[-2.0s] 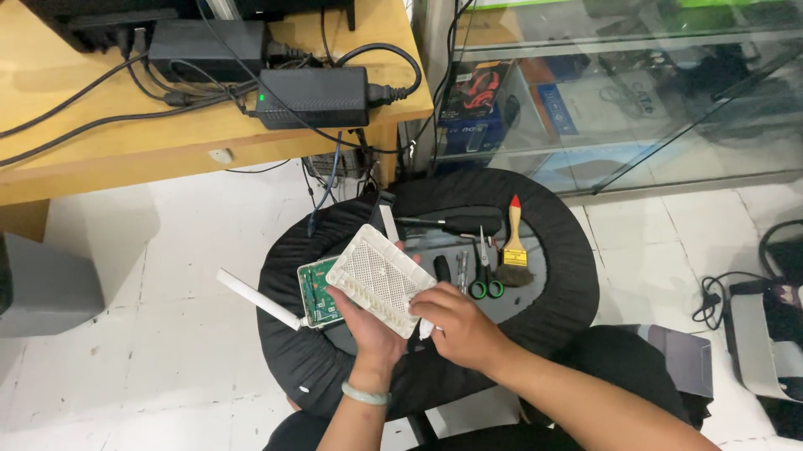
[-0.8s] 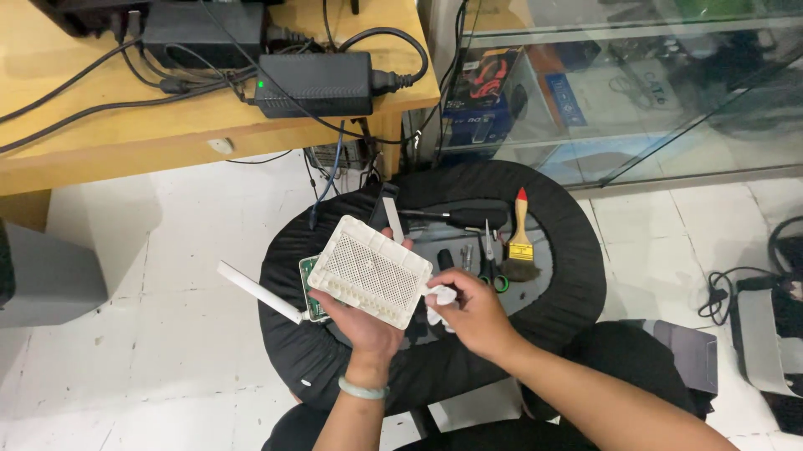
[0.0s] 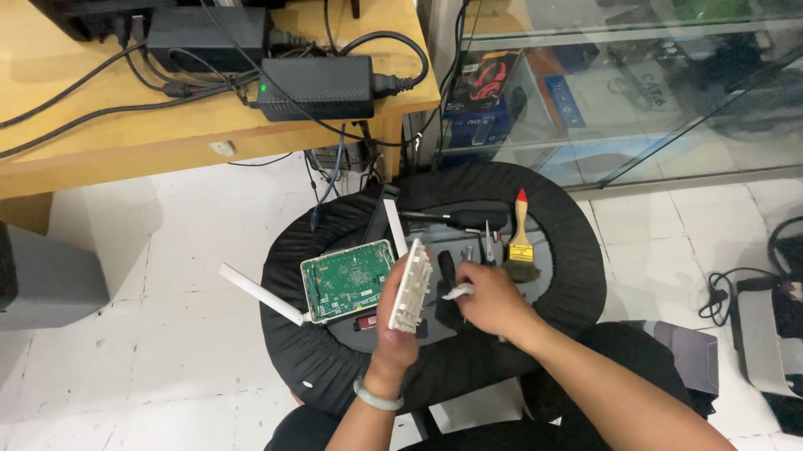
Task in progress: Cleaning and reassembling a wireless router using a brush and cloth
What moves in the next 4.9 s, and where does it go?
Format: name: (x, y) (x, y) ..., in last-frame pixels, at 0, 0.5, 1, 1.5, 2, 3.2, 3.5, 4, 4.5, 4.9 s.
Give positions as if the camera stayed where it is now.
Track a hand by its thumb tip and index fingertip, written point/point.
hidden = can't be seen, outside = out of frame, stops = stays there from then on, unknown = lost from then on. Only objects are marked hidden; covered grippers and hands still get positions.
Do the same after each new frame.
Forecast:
white perforated router cover: (410, 286) (383, 279) (372, 275) (380, 278) (395, 282) (400, 284) (415, 292) (448, 313) (442, 305) (443, 315)
white cleaning cloth: (459, 292) (439, 334) (455, 288) (453, 298) (467, 307) (455, 293) (486, 277) (478, 261) (493, 246) (444, 284)
left hand: (340, 320)/(382, 246) (336, 319)/(369, 246) (310, 301)/(352, 240) (327, 302)/(370, 241) (343, 290)/(394, 242) (350, 285)/(402, 247) (362, 275)/(427, 251) (408, 280)/(460, 269) (391, 272)/(459, 263) (416, 278)/(455, 266)
right hand: (457, 297)/(457, 288) (416, 312)/(422, 301) (439, 281)/(441, 266) (436, 277)/(437, 268) (443, 294)/(446, 283) (451, 302)/(445, 286) (467, 263)/(465, 259) (467, 264)/(458, 242) (485, 238)/(479, 228) (450, 276)/(431, 265)

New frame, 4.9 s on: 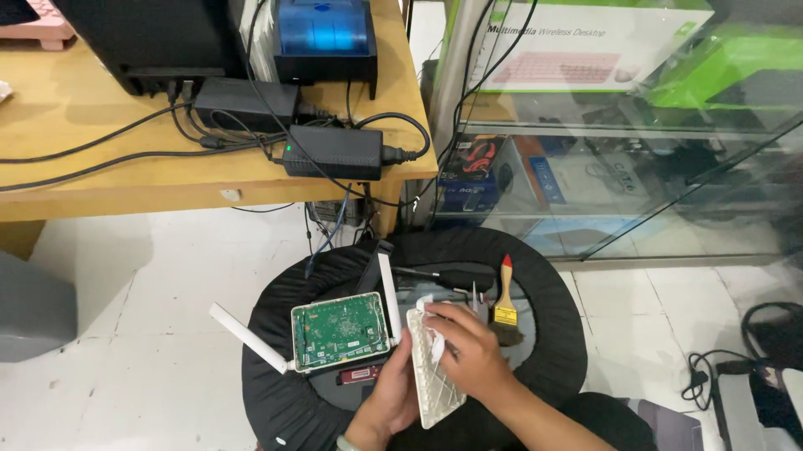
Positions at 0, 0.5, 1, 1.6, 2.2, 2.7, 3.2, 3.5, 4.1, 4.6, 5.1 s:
white perforated router cover: (432, 372) (418, 355) (395, 351) (417, 322) (424, 326) (433, 333) (406, 320) (376, 310) (382, 320) (408, 308) (397, 302)
white cleaning cloth: (435, 338) (431, 339) (445, 354) (445, 334) (434, 347) (454, 320) (464, 301) (476, 318) (450, 358) stops
red-tipped wooden paintbrush: (506, 302) (506, 302) (506, 302) (506, 302) (506, 302) (506, 302) (506, 302) (506, 302) (509, 295) (422, 423) (566, 360)
left hand: (408, 331)/(446, 323) (388, 325)/(439, 317) (355, 328)/(407, 304) (392, 324)/(404, 305) (359, 327)/(388, 298) (372, 333)/(402, 314) (348, 320)/(368, 290) (327, 315)/(331, 287) (318, 322)/(356, 294) (368, 318)/(367, 291) (361, 317)/(357, 288)
right hand: (442, 331)/(424, 319) (432, 353)/(411, 324) (432, 366)/(415, 359) (409, 361)/(414, 312) (390, 397)/(389, 328) (383, 411)/(386, 330) (389, 380)/(395, 320) (453, 329)/(452, 320) (505, 294)/(504, 292) (419, 367)/(407, 352) (448, 340)/(440, 324)

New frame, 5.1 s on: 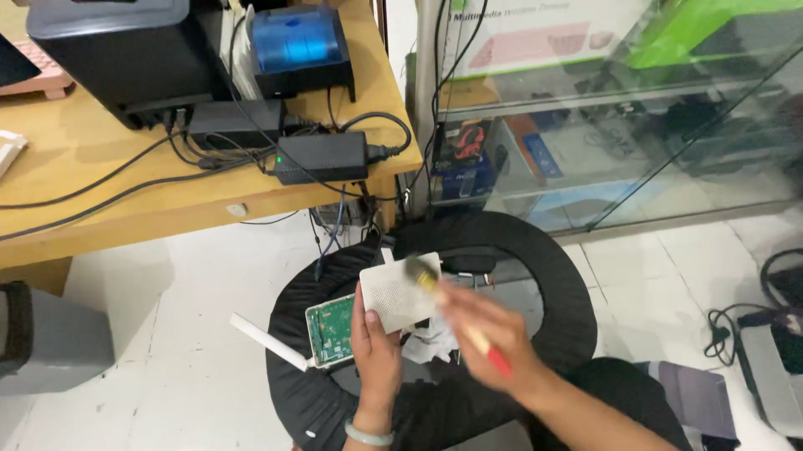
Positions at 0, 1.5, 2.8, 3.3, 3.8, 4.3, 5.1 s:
white perforated router cover: (401, 293) (405, 291) (413, 304) stops
red-tipped wooden paintbrush: (454, 313) (482, 280) (446, 379) (464, 306) (464, 318) (457, 322) (468, 298)
left hand: (368, 312)/(362, 285) (384, 312)/(375, 289) (368, 316)/(391, 285) stops
right hand: (449, 322)/(439, 307) (469, 291)/(459, 282) (452, 424)/(412, 395) (457, 320)/(442, 311) (458, 333)/(442, 330) (468, 338)/(440, 346) (464, 319)/(454, 314)

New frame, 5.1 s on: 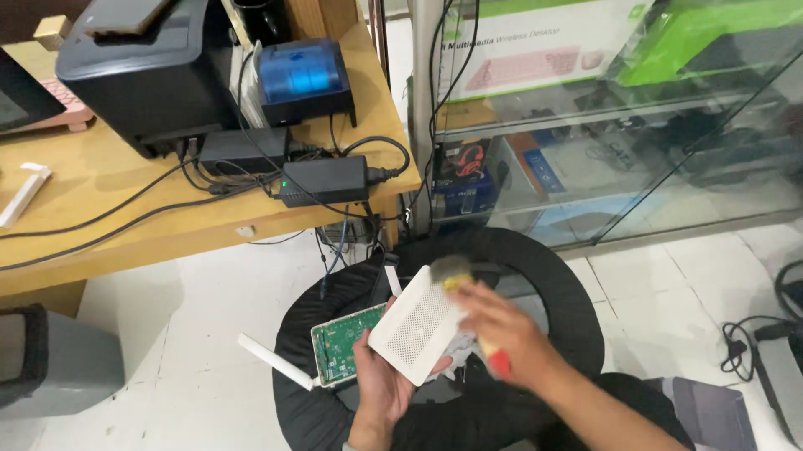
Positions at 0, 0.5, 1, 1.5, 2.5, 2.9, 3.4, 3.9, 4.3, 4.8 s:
white perforated router cover: (420, 324) (407, 319) (409, 319) (424, 326) (448, 325) (447, 302) (424, 303) (432, 308) (429, 308) (443, 306)
red-tipped wooden paintbrush: (472, 316) (453, 369) (483, 303) (466, 321) (502, 301) (510, 299) (471, 347) (463, 332) (458, 331) (438, 365)
left hand: (369, 327)/(398, 301) (362, 334)/(381, 300) (361, 331)/(384, 299) (383, 333)/(405, 302) (476, 382)/(444, 325) (395, 330)/(402, 304) (408, 333)/(385, 308) (413, 335)/(396, 312) (412, 335)/(394, 311) (426, 345)/(402, 314)
right hand: (470, 337)/(460, 332) (453, 383)/(444, 381) (481, 315)/(470, 307) (466, 337)/(453, 327) (474, 307)/(489, 304) (483, 294)/(496, 296) (467, 369)/(461, 352) (459, 354)/(448, 329) (455, 349)/(443, 334) (435, 388)/(423, 370)

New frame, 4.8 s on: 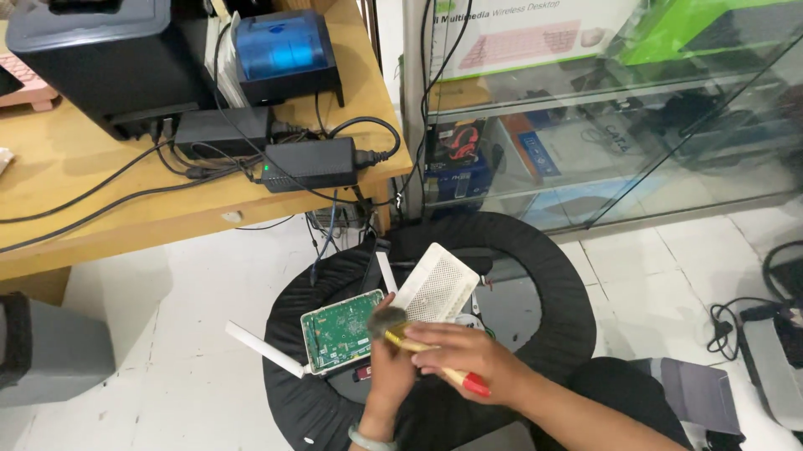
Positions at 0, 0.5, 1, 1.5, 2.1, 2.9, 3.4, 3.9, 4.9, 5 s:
white perforated router cover: (433, 292) (422, 293) (410, 288) (418, 301) (403, 305) (403, 303) (404, 303) (419, 303) (405, 305) (402, 305)
red-tipped wooden paintbrush: (427, 353) (444, 309) (504, 255) (453, 287) (431, 356) (456, 319) (464, 288) (441, 355) (488, 311) (482, 317)
left hand: (416, 332)/(392, 300) (403, 321)/(386, 297) (393, 318)/(373, 298) (413, 338)/(405, 292) (368, 325)/(383, 290) (354, 325)/(383, 290) (362, 325)/(382, 292) (382, 323)/(401, 293) (353, 320)/(394, 293) (345, 320)/(392, 291)
right hand: (424, 376)/(411, 359) (453, 324)/(444, 310) (511, 264)/(505, 252) (458, 311)/(449, 297) (429, 387)/(422, 372) (454, 346)/(444, 341) (463, 313)/(457, 305) (438, 379)/(431, 370) (492, 292)/(499, 275) (490, 295)/(496, 280)

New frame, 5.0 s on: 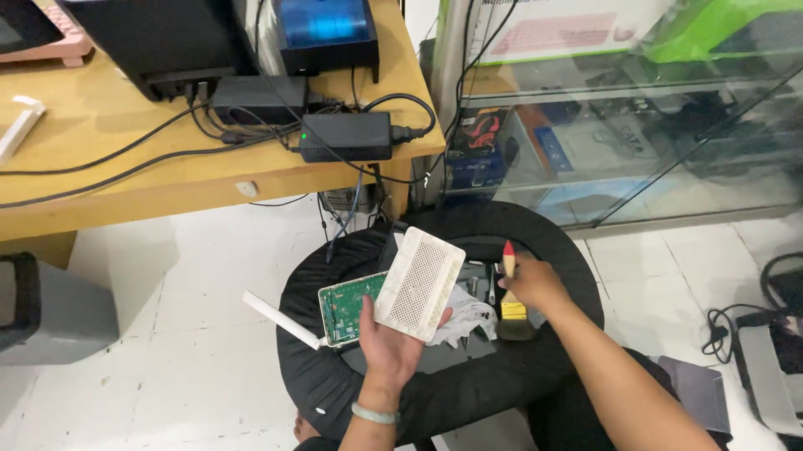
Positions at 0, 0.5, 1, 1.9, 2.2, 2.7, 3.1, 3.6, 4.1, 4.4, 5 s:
white perforated router cover: (419, 284) (414, 282) (445, 295) (456, 284) (472, 253) (457, 257) (476, 253) (517, 250) (520, 258) (514, 268) (436, 344)
open router with green board and antennas: (354, 309) (354, 309) (354, 309) (354, 309) (362, 307) (357, 308) (379, 299) (381, 295) (383, 286) (382, 284) (365, 286)
white cleaning cloth: (467, 317) (455, 315) (439, 286) (509, 260) stops
left hand: (364, 295)/(408, 270) (365, 297)/(400, 269) (411, 297)/(431, 282) (394, 300)/(413, 292) (313, 326)/(320, 330) (320, 321)/(315, 336) (343, 306)/(339, 289) (331, 301)/(350, 284) (325, 301)/(353, 276) (322, 301)/(354, 274) (300, 310)/(337, 274)
right hand: (500, 282)/(506, 268) (465, 305)/(461, 299) (460, 297)/(441, 294) (481, 265)/(480, 248) (507, 251)/(507, 236) (492, 270)/(481, 244) (509, 244)/(503, 236) (531, 236)/(527, 231) (531, 238)/(525, 234) (531, 239)/(525, 235) (453, 310)/(451, 302)

